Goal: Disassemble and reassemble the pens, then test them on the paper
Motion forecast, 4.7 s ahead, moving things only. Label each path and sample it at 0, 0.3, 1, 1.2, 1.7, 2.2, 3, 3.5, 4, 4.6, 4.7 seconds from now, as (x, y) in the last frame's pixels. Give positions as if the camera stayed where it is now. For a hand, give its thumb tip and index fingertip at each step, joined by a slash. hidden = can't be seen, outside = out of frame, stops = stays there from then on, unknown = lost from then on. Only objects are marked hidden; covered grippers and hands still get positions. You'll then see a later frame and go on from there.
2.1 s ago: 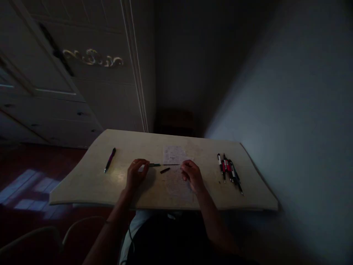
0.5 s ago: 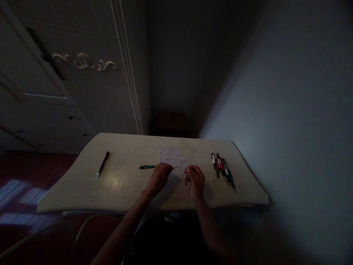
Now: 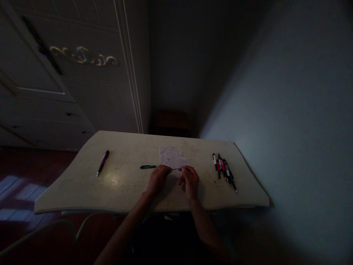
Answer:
thin ink refill: (174, 169) (175, 170) (172, 173) (172, 174) (174, 171) (176, 170) (172, 165) (155, 162) (156, 163) (161, 165) (164, 166)
left hand: (169, 171)/(171, 172) (170, 172)/(172, 172) (170, 174)/(172, 174) (169, 175)/(171, 174) (169, 174)/(170, 171) (169, 173)/(171, 171) (166, 170)/(168, 168) (162, 168)/(160, 168) (162, 169)/(161, 169) (166, 172)/(165, 171) (167, 173)/(166, 172)
right hand: (184, 169)/(183, 169) (182, 170)/(181, 170) (175, 173)/(175, 173) (175, 174)/(175, 173) (180, 172)/(180, 172) (182, 171)/(181, 172) (183, 174)/(184, 173) (176, 179)/(175, 176) (168, 177)/(167, 175) stops

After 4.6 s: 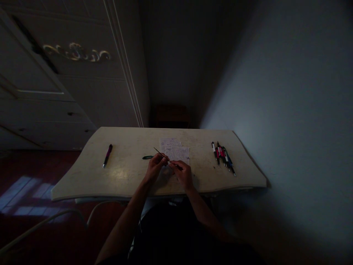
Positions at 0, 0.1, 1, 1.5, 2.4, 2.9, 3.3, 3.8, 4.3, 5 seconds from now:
thin ink refill: (161, 154) (164, 155) (174, 156) (173, 155) (178, 165) (176, 163) stops
left hand: (167, 160)/(166, 159) (167, 160)/(167, 160) (173, 163)/(173, 164) (171, 164)/(171, 162) (174, 165)/(173, 165) (173, 165)/(170, 162) (169, 162)/(166, 159) (171, 163)/(169, 162) (170, 160)/(168, 160) (169, 158)/(166, 159)
right hand: (170, 165)/(169, 163) (170, 165)/(169, 164) (173, 165)/(174, 160) (170, 168)/(172, 162) (182, 163)/(183, 161) (181, 162)/(184, 157) (182, 163)/(183, 158) (182, 162)/(184, 161) (180, 162)/(181, 162) (178, 163)/(179, 163)

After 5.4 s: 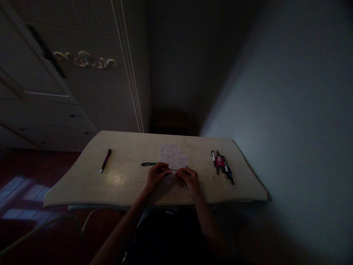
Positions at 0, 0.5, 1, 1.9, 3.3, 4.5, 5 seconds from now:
green pen barrel: (148, 164) (151, 164) (151, 158) (160, 177) (161, 180) stops
thin ink refill: (173, 170) (181, 167) (183, 168) (187, 173) (176, 179) (171, 179) (169, 180)
left hand: (171, 171)/(168, 167) (155, 165)/(153, 158) (149, 160)/(152, 162) (159, 178)/(158, 175) (159, 181)/(157, 180) (158, 183)/(156, 179) (157, 184)/(155, 181)
right hand: (179, 171)/(178, 172) (186, 170)/(186, 170) (187, 172)/(187, 172) (192, 175)/(192, 175) (183, 180)/(184, 180) (175, 180)/(175, 179) (172, 182)/(173, 182)

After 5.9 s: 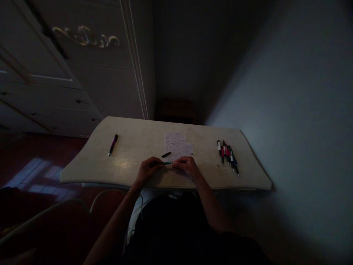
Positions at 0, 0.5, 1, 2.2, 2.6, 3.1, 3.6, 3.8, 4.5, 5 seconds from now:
green pen barrel: (165, 163) (165, 163) (165, 163) (154, 157) (155, 156) (158, 159) stops
thin ink refill: (174, 164) (175, 163) (175, 161) (162, 149) (165, 151) (171, 156) (173, 157) (173, 157) hidden hidden
black pen grip section: (166, 155) (166, 155) (166, 155) (165, 155) (168, 154) (182, 155) (185, 156) (183, 157) (173, 160) (171, 161)
left hand: (162, 166)/(162, 164) (163, 166)/(162, 164) (163, 165)/(162, 163) (154, 160)/(150, 158) (155, 160)/(151, 158) (157, 162)/(154, 161) (158, 162)/(157, 160) (158, 162)/(157, 160) (160, 163)/(159, 161) (159, 163)/(155, 152)
right hand: (173, 164)/(173, 164) (172, 165)/(173, 164) (173, 162)/(174, 163) (168, 154)/(166, 154) (172, 155)/(170, 154) (187, 156)/(187, 153) (189, 158)/(190, 154) (188, 158)/(188, 156) (176, 160)/(176, 157) (175, 158)/(174, 162)

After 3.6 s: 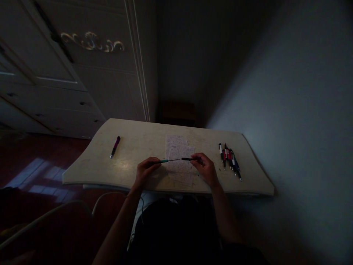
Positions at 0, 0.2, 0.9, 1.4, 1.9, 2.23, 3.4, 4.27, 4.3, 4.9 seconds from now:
black pen grip section: (186, 159) (184, 160) (175, 163) (172, 164) (170, 163) (169, 160) (172, 162) stops
left hand: (160, 165)/(158, 163) (160, 165)/(159, 163) (161, 166)/(161, 164) (161, 166)/(157, 154) (160, 165)/(154, 151) (152, 160)/(155, 159) (159, 164)/(157, 154) (155, 157)/(158, 155) (155, 156)/(158, 156) (155, 157)/(156, 154)
right hand: (191, 162)/(192, 158) (190, 162)/(189, 159) (178, 163)/(178, 160) (177, 162)/(176, 165) (175, 161)/(174, 167) (173, 161)/(173, 161) (175, 162)/(174, 165) (176, 162)/(175, 163) stops

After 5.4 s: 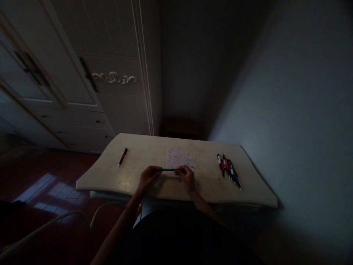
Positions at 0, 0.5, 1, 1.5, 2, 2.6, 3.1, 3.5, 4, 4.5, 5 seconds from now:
green pen barrel: (166, 169) (166, 170) (162, 173) (159, 166) (157, 166) (159, 166) stops
black pen grip section: (174, 169) (173, 171) (170, 173) (167, 164) (165, 163) (167, 165) (168, 163) (169, 163) stops
small metal pen tip: (194, 167) (194, 167) (194, 167) (194, 162) (185, 162) (175, 162) stops
left hand: (160, 173)/(159, 169) (161, 171)/(162, 170) (159, 173)/(158, 171) (153, 169)/(153, 167) (151, 168)/(151, 167) (154, 168)/(153, 167) (154, 166)/(153, 165) (154, 166)/(154, 165) (153, 166)/(151, 163) (154, 168)/(153, 164) (153, 165)/(154, 166)
right hand: (175, 170)/(178, 170) (174, 171)/(176, 171) (171, 173)/(172, 175) (194, 167)/(192, 163) (185, 163)/(184, 164) (176, 163)/(176, 162) (174, 163)/(173, 162) (173, 163)/(172, 163) (173, 164)/(172, 165) (174, 163)/(172, 167) (176, 162)/(175, 166)

